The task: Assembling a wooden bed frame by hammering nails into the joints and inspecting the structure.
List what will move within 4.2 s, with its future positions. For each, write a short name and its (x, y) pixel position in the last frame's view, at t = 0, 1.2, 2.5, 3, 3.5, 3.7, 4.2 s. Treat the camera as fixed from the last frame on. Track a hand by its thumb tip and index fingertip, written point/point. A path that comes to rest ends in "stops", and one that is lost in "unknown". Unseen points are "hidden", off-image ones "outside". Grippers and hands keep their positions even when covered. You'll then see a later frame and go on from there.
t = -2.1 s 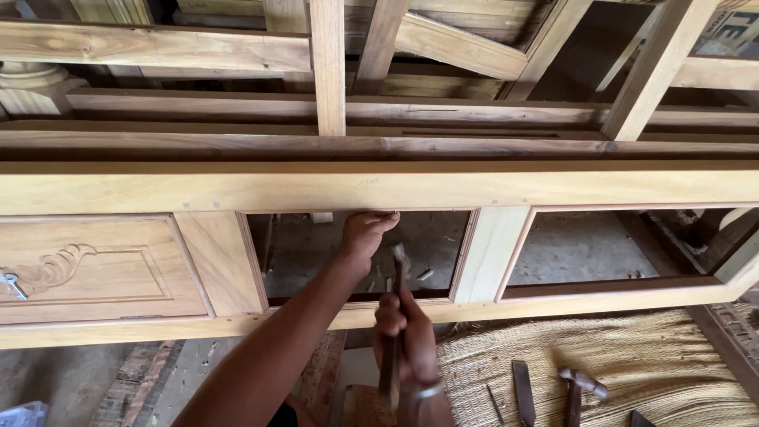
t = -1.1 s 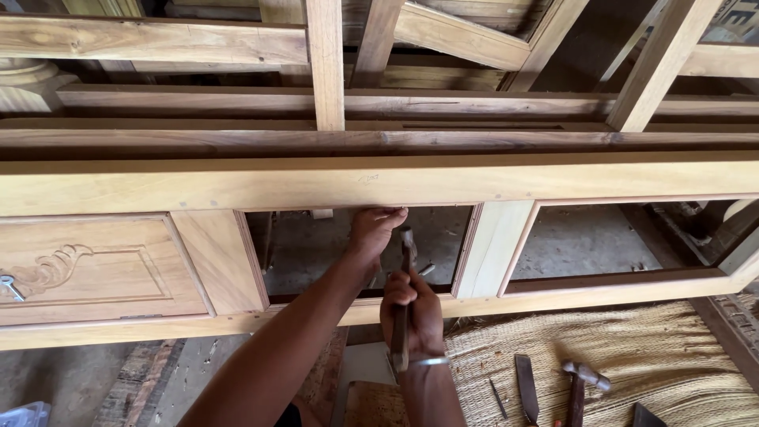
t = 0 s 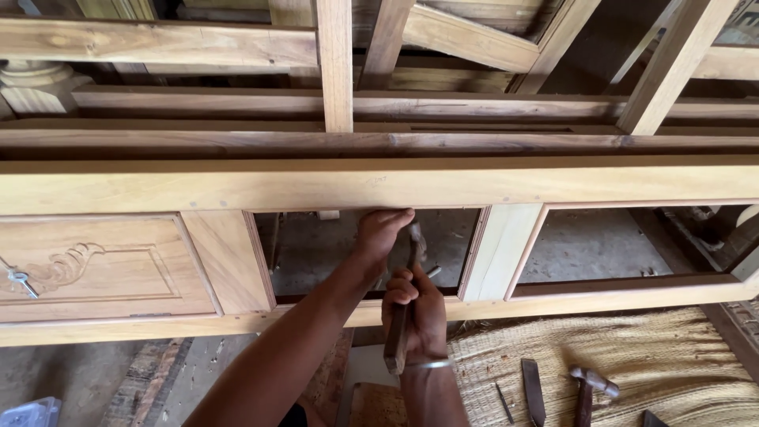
left hand: (410, 210)/(411, 209) (413, 216)/(405, 157) (385, 213)/(404, 158) (383, 212)/(405, 158) (382, 200)/(405, 157) (380, 190)/(403, 159) (383, 184)/(404, 155)

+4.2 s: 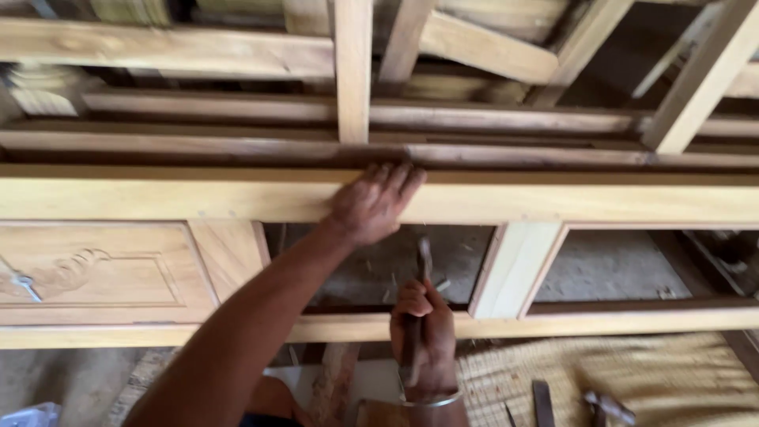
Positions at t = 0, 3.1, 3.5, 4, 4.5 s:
small hammer with dark wooden handle: (416, 308) outside stops
left hand: (394, 193)/(416, 164) (295, 222)/(301, 222) (287, 218)/(297, 221) (285, 223)/(293, 225) (380, 361)/(379, 356)
right hand: (425, 274)/(421, 283) outside (429, 378)/(427, 370) (408, 371)/(409, 371) (419, 380)/(422, 378)

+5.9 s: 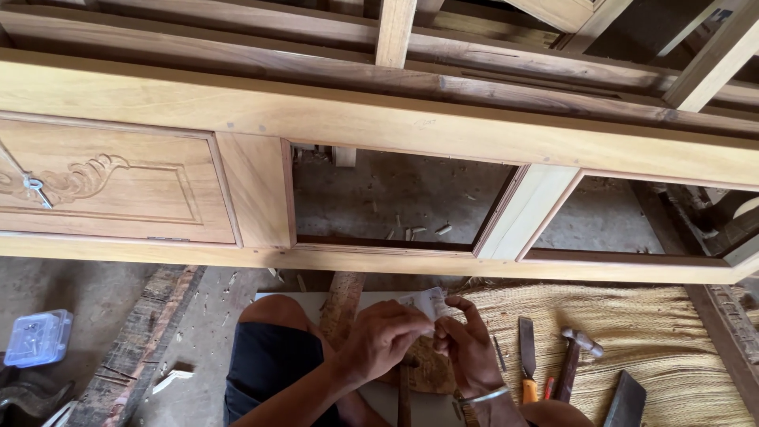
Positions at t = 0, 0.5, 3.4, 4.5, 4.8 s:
small hammer with dark wooden handle: (404, 401) (404, 401) hidden (391, 247) (390, 250)
small steel nail: (433, 326) (427, 317) (393, 161) stops
left hand: (426, 331)/(431, 328) (422, 322)/(426, 318) (394, 163)/(395, 165) stops
right hand: (445, 321)/(445, 303) (436, 320)/(436, 317) unknown

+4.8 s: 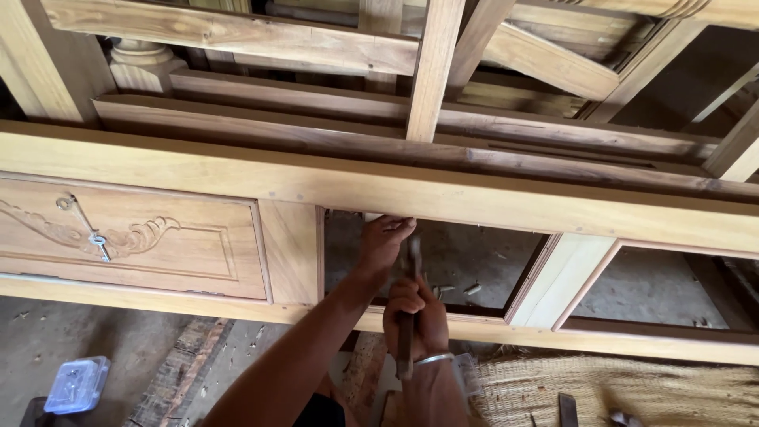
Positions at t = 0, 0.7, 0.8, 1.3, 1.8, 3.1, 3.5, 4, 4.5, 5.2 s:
small hammer with dark wooden handle: (408, 306) (421, 348) (422, 347) (410, 322) (409, 322) hidden hidden (399, 409) (422, 367) (410, 307)
left hand: (412, 222)/(412, 218) (378, 208)/(411, 209) (373, 208)/(405, 210) (383, 218)/(413, 216) (384, 218)/(413, 214) (370, 196)/(427, 175) (366, 186)/(425, 166) (390, 202)/(426, 213) (401, 215)/(435, 214) (402, 205)/(436, 193)
right hand: (420, 275)/(416, 287) (431, 335)/(423, 345) (436, 335)/(425, 344) (424, 301)/(414, 317) (422, 296)/(413, 309) (386, 397)/(392, 375) (338, 234)/(341, 224) (400, 385)/(414, 365) (432, 372)/(412, 371) (425, 283)/(415, 296)

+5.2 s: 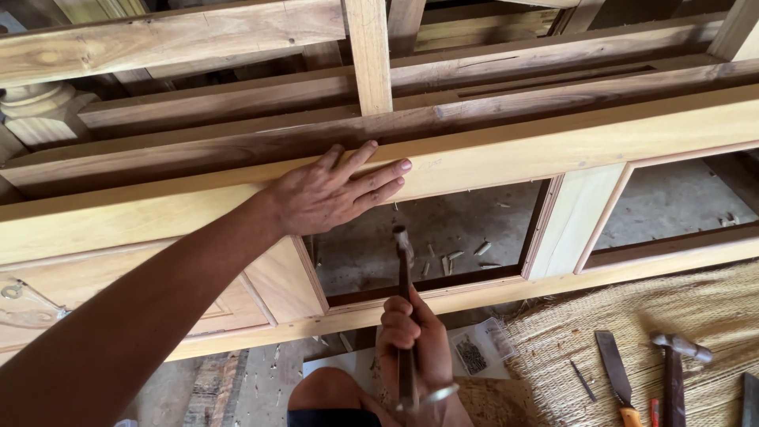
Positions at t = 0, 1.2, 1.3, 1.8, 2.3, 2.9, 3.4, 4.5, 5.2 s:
small hammer with dark wooden handle: (406, 318) (408, 319) (409, 315) (410, 316) (410, 313) (412, 312) (410, 306) (419, 302) hidden
left hand: (370, 202)/(406, 180) (365, 200)/(405, 202) (361, 207)/(403, 199) (361, 205)/(401, 201) (352, 204)/(397, 204) (363, 201)/(402, 187) (370, 202)/(397, 172) (372, 208)/(398, 176) (340, 215)/(388, 168)
right hand: (418, 285)/(408, 305) (420, 301)/(408, 298) (419, 303)/(414, 281) (421, 295)/(410, 279) (428, 289)/(414, 298) (428, 284)/(416, 299) (421, 275)/(413, 301) (431, 276)/(425, 293) unknown

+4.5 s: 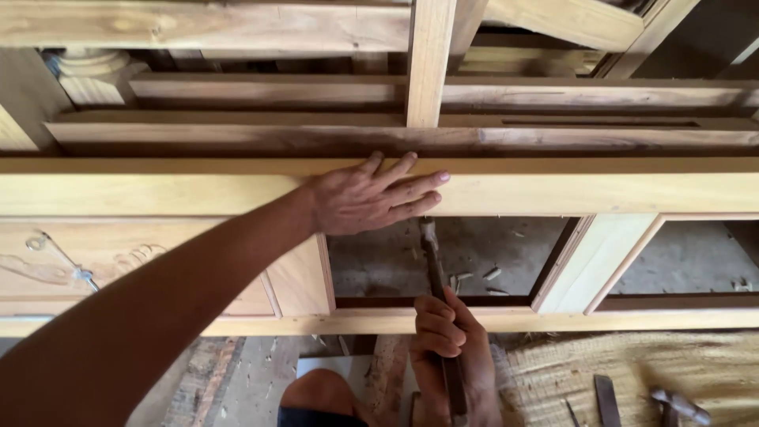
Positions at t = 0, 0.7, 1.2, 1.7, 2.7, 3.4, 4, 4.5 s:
small steel nail: hidden hidden hidden hidden hidden (362, 273) (337, 267) (342, 271)
left hand: (407, 220)/(440, 193) (374, 221)/(430, 184) (298, 218)/(320, 152) (306, 209)/(315, 150) (294, 212)/(308, 156) (311, 234)/(304, 173) (333, 269)/(340, 258) (337, 270)/(342, 262)

